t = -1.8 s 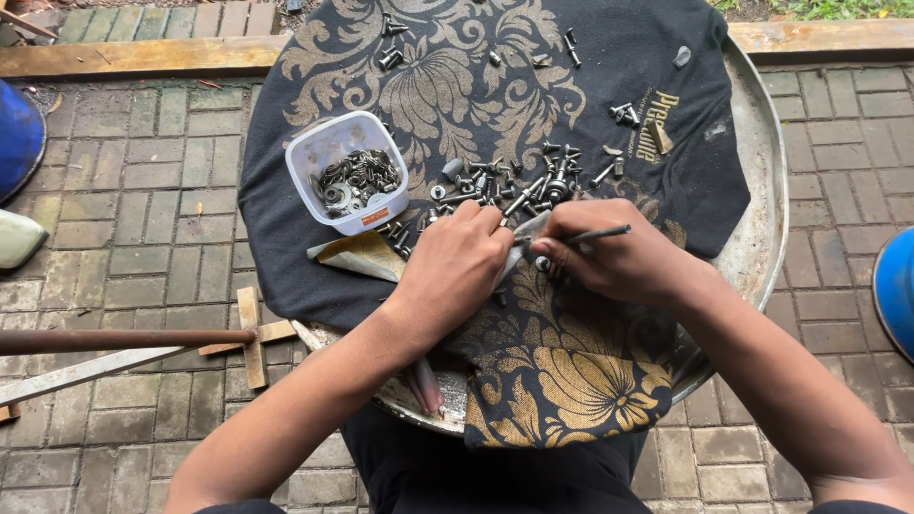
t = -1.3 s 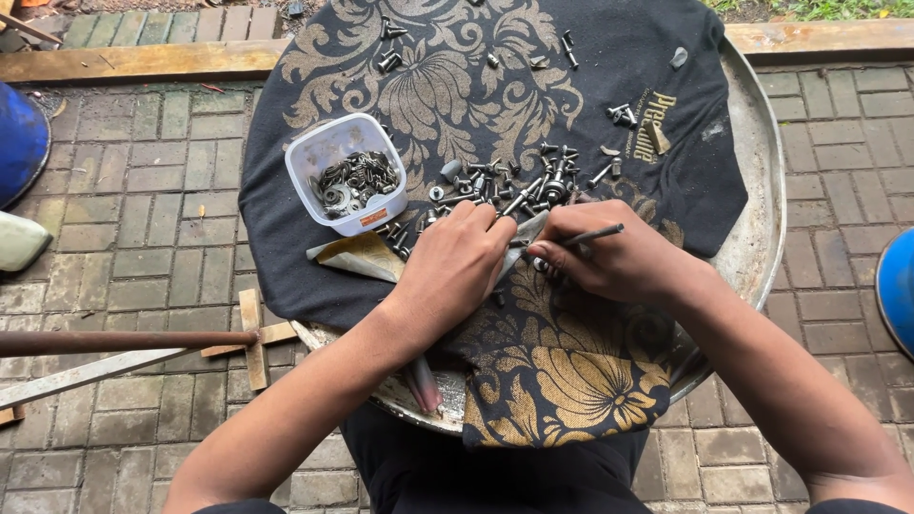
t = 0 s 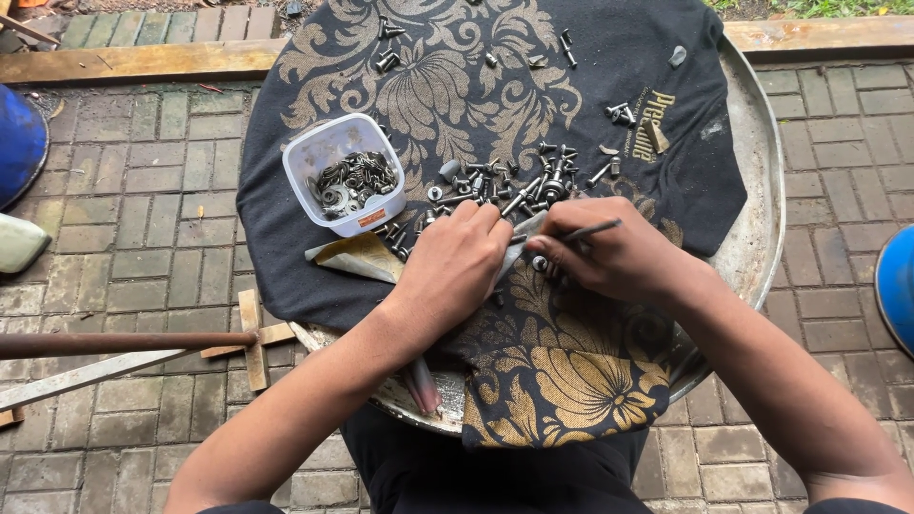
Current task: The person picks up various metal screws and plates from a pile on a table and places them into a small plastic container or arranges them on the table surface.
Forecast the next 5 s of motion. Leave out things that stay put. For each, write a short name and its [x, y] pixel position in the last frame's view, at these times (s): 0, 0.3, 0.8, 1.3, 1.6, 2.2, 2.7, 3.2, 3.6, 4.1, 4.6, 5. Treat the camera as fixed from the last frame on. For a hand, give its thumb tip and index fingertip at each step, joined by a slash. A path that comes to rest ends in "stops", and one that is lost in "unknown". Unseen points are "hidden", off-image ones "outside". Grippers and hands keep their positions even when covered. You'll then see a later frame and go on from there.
thin metal file: [578, 233] [590, 220] [596, 222] [588, 276] [583, 274] [582, 270] [587, 272] [592, 264] [587, 271] [588, 274] stops
right hand: [533, 238]/[543, 246] [542, 233]/[544, 233] [541, 237]/[541, 231] [524, 254]/[547, 258] [518, 248]/[540, 255] [521, 252]/[546, 257] [524, 251]/[549, 258] [523, 242]/[549, 255] [522, 252]/[551, 258] [522, 253]/[549, 259] [512, 260]/[542, 263] [515, 260]/[545, 264]

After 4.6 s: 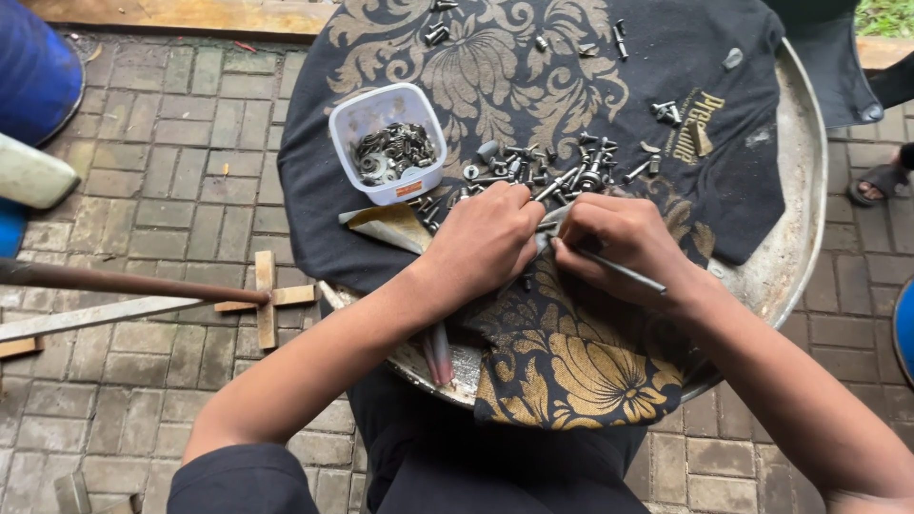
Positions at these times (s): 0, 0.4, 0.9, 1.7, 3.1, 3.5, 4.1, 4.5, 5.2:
thin metal file: [620, 268] [619, 271] [624, 264] [627, 254] [619, 253] [624, 255] [619, 261] [614, 260] [628, 246]
left hand: [530, 232]/[520, 226] [531, 233]/[522, 225] [533, 231]/[523, 223] [550, 230]/[527, 222] [531, 228]/[523, 220] stops
right hand: [545, 243]/[576, 249] [549, 243]/[578, 251] [552, 230]/[578, 242] [559, 222]/[579, 227] [556, 225]/[583, 240] [557, 221]/[584, 236] [555, 233]/[583, 243] [552, 234]/[580, 245] [556, 227]/[579, 237]

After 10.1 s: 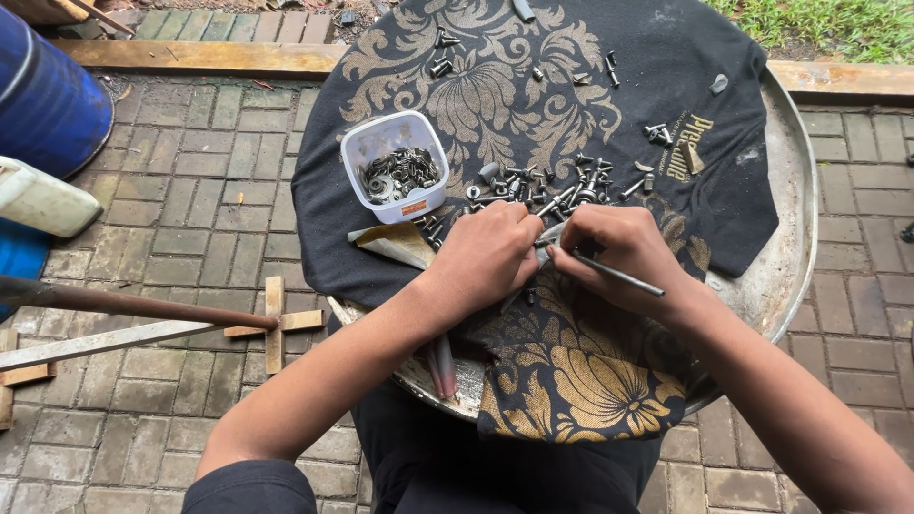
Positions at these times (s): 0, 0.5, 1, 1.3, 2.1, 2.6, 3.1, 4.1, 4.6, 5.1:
thin metal file: [614, 273] [612, 270] [615, 266] [624, 261] [636, 238] [628, 252] [624, 267] [628, 261] [633, 257] [617, 270]
right hand: [548, 248]/[571, 257] [550, 249]/[570, 256] [553, 244]/[571, 250] [559, 247]/[575, 250] [568, 236]/[577, 236] [565, 234]/[577, 243] [565, 245]/[585, 256] [573, 232]/[588, 244] [577, 222]/[590, 237] [560, 241]/[577, 251]

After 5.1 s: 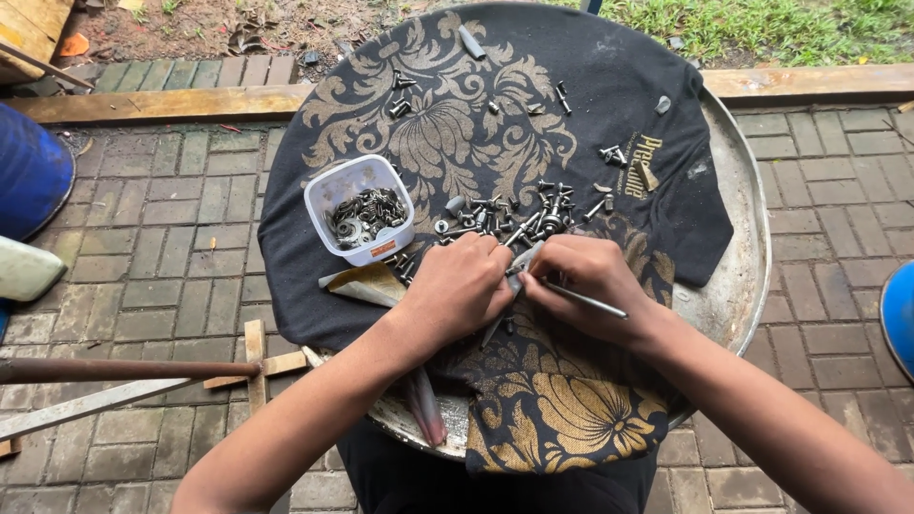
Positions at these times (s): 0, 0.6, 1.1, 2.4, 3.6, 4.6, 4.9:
thin metal file: [581, 298] [588, 288] [584, 288] [601, 286] [602, 316] [593, 297] [590, 314]
small dark metal screw: [514, 270] [516, 267] [516, 272] hidden [520, 256] [526, 241] [515, 259]
left hand: [499, 277]/[493, 272] [500, 276]/[496, 271] [502, 278]/[498, 274] [498, 274]/[494, 265] [507, 267]/[515, 242] [500, 263]/[510, 263] [503, 266]/[500, 267]
right hand: [523, 274]/[540, 283] [537, 253]/[553, 268] [525, 266]/[538, 277] [534, 263]/[546, 272] [535, 264]/[553, 275] [537, 254]/[552, 263] [525, 275]/[528, 273]

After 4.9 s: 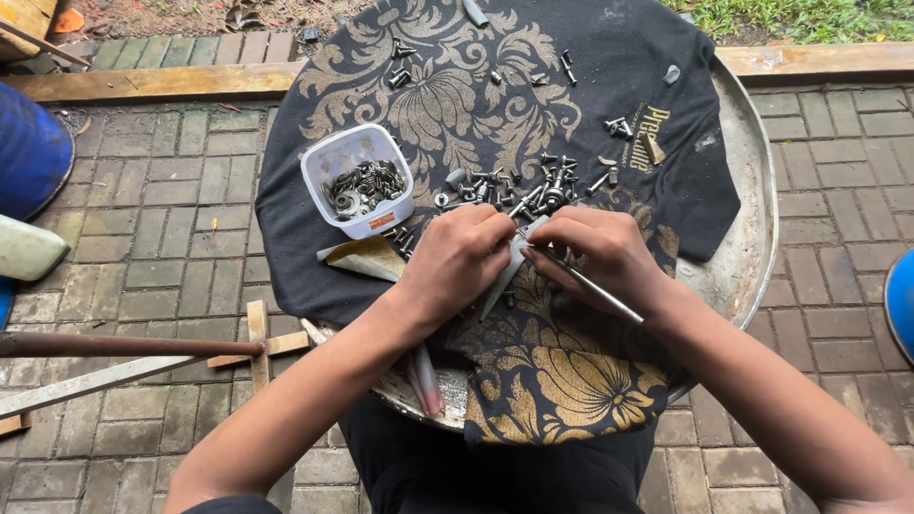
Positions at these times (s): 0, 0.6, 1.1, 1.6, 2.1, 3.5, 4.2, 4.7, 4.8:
thin metal file: [593, 287] [605, 261] [626, 220] [613, 144] [631, 145] [638, 203] [622, 233] [620, 238] [613, 246]
small dark metal screw: [517, 233] [514, 198] [511, 162] hidden hidden hidden [548, 220] [543, 226] [543, 233]
left hand: [505, 240]/[502, 241] [509, 226]/[501, 241] [498, 170]/[496, 178] [508, 186]/[515, 176] [511, 216]/[520, 207] [509, 227]/[517, 226] [512, 233]/[524, 231] stops
right hand: [528, 248]/[531, 246] [547, 222]/[550, 222] [567, 192]/[565, 181] [559, 139]/[565, 134] [568, 146]/[578, 143] [572, 198]/[590, 200] [559, 223]/[582, 223] [546, 231]/[575, 232] [543, 240]/[570, 241]

